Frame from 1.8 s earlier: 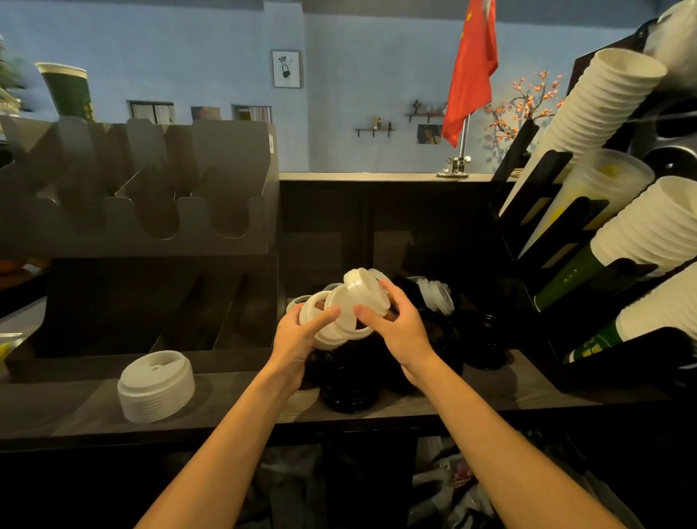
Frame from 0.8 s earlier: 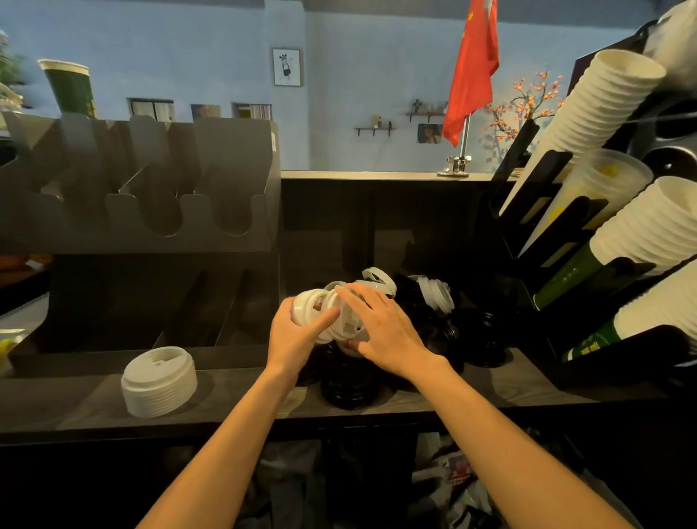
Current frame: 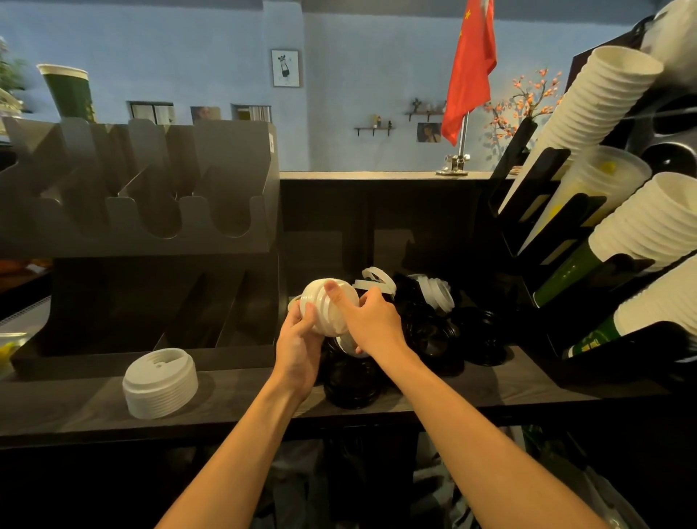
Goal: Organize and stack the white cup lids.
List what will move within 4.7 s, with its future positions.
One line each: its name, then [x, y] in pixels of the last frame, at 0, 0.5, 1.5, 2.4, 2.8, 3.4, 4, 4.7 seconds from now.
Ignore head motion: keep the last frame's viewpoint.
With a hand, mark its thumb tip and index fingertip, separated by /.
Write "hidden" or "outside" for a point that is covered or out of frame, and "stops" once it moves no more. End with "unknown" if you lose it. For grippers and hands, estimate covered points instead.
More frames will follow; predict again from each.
bunch of white cup lids: [326, 307] [332, 310] [318, 308] [309, 309] [309, 305] [318, 314] [320, 324] [330, 325]
small stack of white cup lids: [348, 346] [348, 346] [348, 346] [338, 313] [347, 307] [346, 305] [353, 309] [354, 321]
left hand: [312, 300]/[324, 295] [327, 302]/[333, 295] [321, 305]/[314, 301] [317, 300]/[319, 294] [324, 300]/[312, 297] [331, 311]/[320, 299] [325, 299]/[329, 298] [327, 301]/[337, 305]
right hand: [331, 281]/[358, 294] [341, 287]/[348, 295] [360, 283]/[354, 285] [330, 327]/[346, 285] [334, 308]/[363, 276] [334, 320]/[350, 277] [333, 329]/[349, 281] [333, 345]/[340, 291]

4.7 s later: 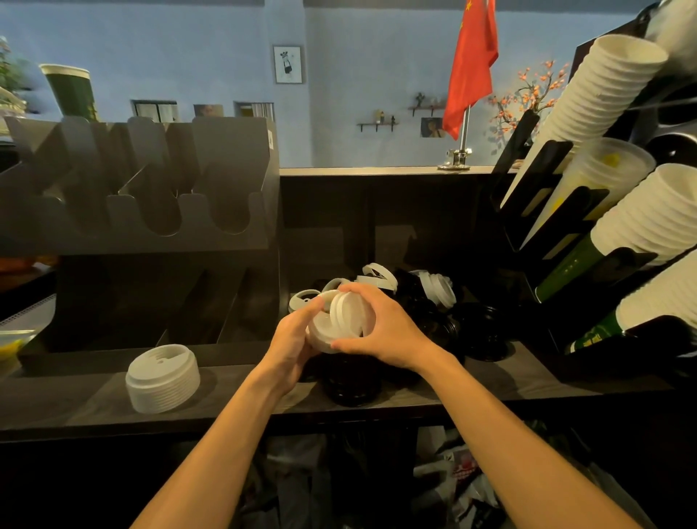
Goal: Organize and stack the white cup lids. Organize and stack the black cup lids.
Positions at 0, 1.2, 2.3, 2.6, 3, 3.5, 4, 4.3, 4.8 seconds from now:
bunch of white cup lids: [329, 321] [335, 301] [265, 304] [200, 309] [141, 332] [157, 349] [148, 348] stops
left hand: [326, 297]/[337, 301] [345, 305]/[338, 289] [246, 294]/[246, 285] [173, 297]/[184, 287] [111, 317]/[117, 316] [127, 342]/[133, 342] [113, 341]/[117, 341] [113, 331]/[103, 325] [314, 360]/[311, 346]
right hand: [332, 341]/[339, 287] [345, 285]/[354, 261] [259, 319]/[284, 272] [185, 348]/[223, 282] [114, 365]/[165, 305] [128, 378]/[181, 321] [131, 394]/[174, 326] [162, 378]/[197, 323] [328, 363]/[335, 335]

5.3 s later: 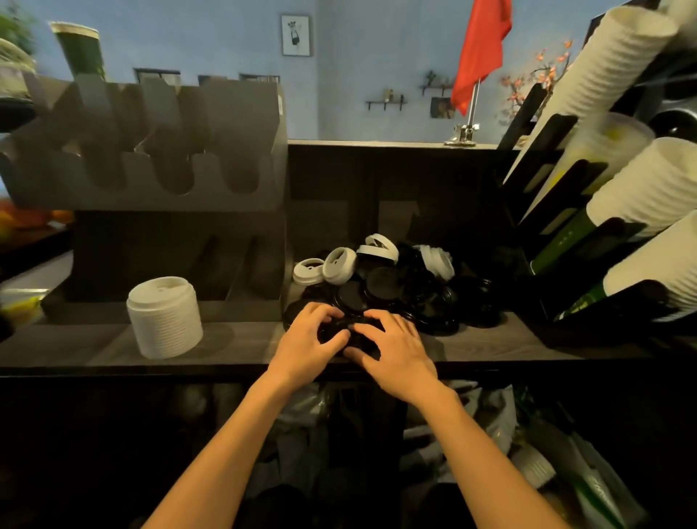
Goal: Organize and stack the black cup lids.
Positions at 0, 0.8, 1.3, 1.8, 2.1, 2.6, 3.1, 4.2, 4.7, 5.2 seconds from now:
stack of black cup lids: [348, 336] [338, 311] [332, 314] [322, 313] [321, 312] [314, 289] [342, 293] [340, 318] [340, 320] [339, 307]
black cup lid: hidden hidden [341, 312] [364, 309] [367, 309] [346, 295] [354, 296] hidden hidden hidden
black cup lid: hidden hidden hidden hidden hidden hidden hidden [393, 318] [380, 301] [401, 317]
left hand: [348, 331]/[345, 315] [339, 338]/[332, 308] [343, 345]/[334, 304] [325, 321]/[317, 303] [316, 316]/[315, 312] [321, 298]/[324, 281] [325, 300]/[339, 292] [342, 316]/[337, 310] [343, 317]/[341, 309] [338, 305]/[334, 295]
right hand: [349, 344]/[352, 317] [353, 326]/[361, 313] [352, 319]/[356, 314] [380, 306]/[378, 287] [380, 306]/[380, 285] [353, 303]/[364, 280] [357, 308]/[370, 287] [391, 316]/[397, 299] [387, 317]/[391, 315] [399, 328]/[390, 310]

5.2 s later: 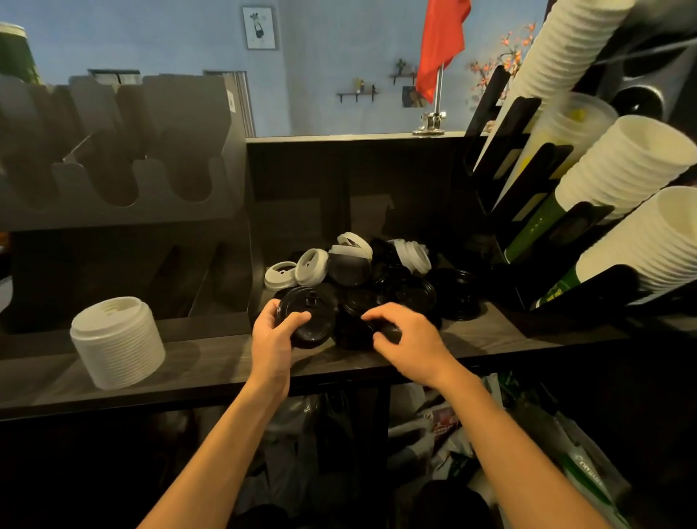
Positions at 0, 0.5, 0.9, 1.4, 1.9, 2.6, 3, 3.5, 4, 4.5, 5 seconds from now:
stack of black cup lids: [307, 316] [350, 297] [341, 301] [353, 307] [347, 305] [353, 305] [362, 303] [421, 293] [420, 298] [396, 289] [392, 289]
black cup lid: [376, 320] [410, 297] [414, 321] [414, 322] [380, 301] hidden hidden hidden hidden hidden hidden
black cup lid: hidden hidden hidden [464, 301] [464, 301] [464, 301] [464, 301] [460, 304] [458, 307] [445, 294] [430, 282]
left hand: [307, 314]/[302, 303] [353, 296]/[348, 287] [346, 300]/[341, 289] [355, 301]/[347, 287] [350, 299]/[341, 279] [346, 295]/[344, 280] [365, 296]/[353, 275] [422, 281]/[423, 274] [430, 296]/[418, 282] [410, 288]/[393, 276] [409, 286]/[394, 275]
right hand: [374, 332]/[363, 314] [415, 299]/[415, 289] [423, 301]/[432, 281] [399, 332]/[415, 307] [370, 322]/[391, 267] [366, 321]/[365, 273] [378, 305]/[381, 274] [452, 276]/[452, 265] [442, 315]/[457, 294] [428, 300]/[464, 271] [416, 296]/[444, 256]

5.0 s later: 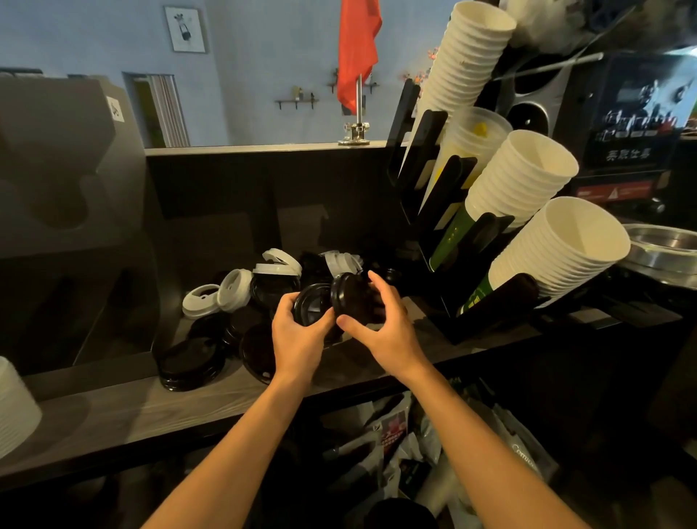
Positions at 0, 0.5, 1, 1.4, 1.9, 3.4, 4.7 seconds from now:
stack of black cup lids: [316, 310] [314, 310] [331, 309] [337, 312] [338, 313] [214, 299] [217, 310]
black cup lid: hidden hidden hidden hidden hidden [277, 301] [317, 271]
white cup lid: hidden hidden hidden hidden hidden [269, 268] [254, 281]
left hand: [335, 305]/[317, 295] [327, 306]/[321, 295] [318, 311]/[328, 296] [334, 300]/[334, 296] [333, 302]/[334, 301] [218, 290]/[202, 285] [226, 301]/[209, 294]
right hand: [340, 316]/[369, 271] [331, 315]/[355, 274] [330, 327]/[350, 276] [332, 332]/[344, 275] [332, 336]/[341, 282] [272, 310]/[273, 286] [345, 269]/[344, 263]

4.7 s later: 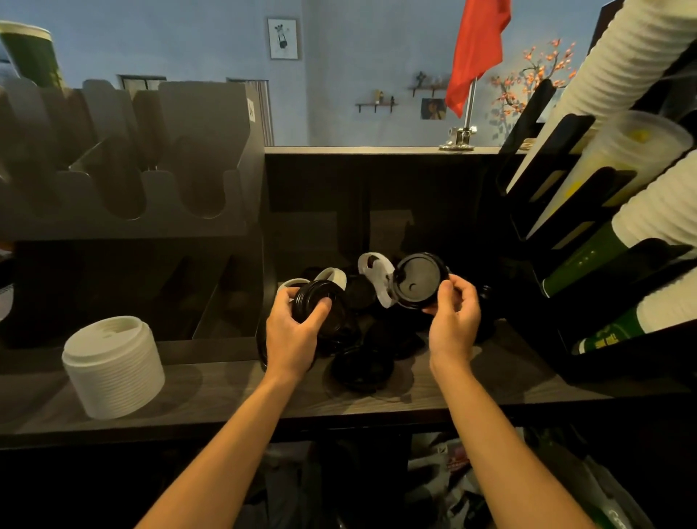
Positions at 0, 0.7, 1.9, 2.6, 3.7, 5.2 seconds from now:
stack of black cup lids: [319, 307] [308, 303] [268, 325] [239, 342] [233, 344] [216, 359]
black cup lid: [418, 280] [424, 328] hidden hidden hidden hidden
white cup lid: [386, 288] [393, 380] stops
black cup lid: hidden hidden [373, 300] [292, 350] [290, 350] [270, 342]
left hand: [328, 299]/[313, 290] [316, 299]/[299, 288] [262, 309]/[254, 309] [234, 323]/[230, 323] [229, 330]/[217, 331] [209, 340]/[187, 342]
right hand: [450, 282]/[447, 275] [418, 327]/[416, 304] [367, 312]/[385, 295] [274, 371]/[282, 325] [283, 365]/[280, 324] [242, 352]/[261, 300]

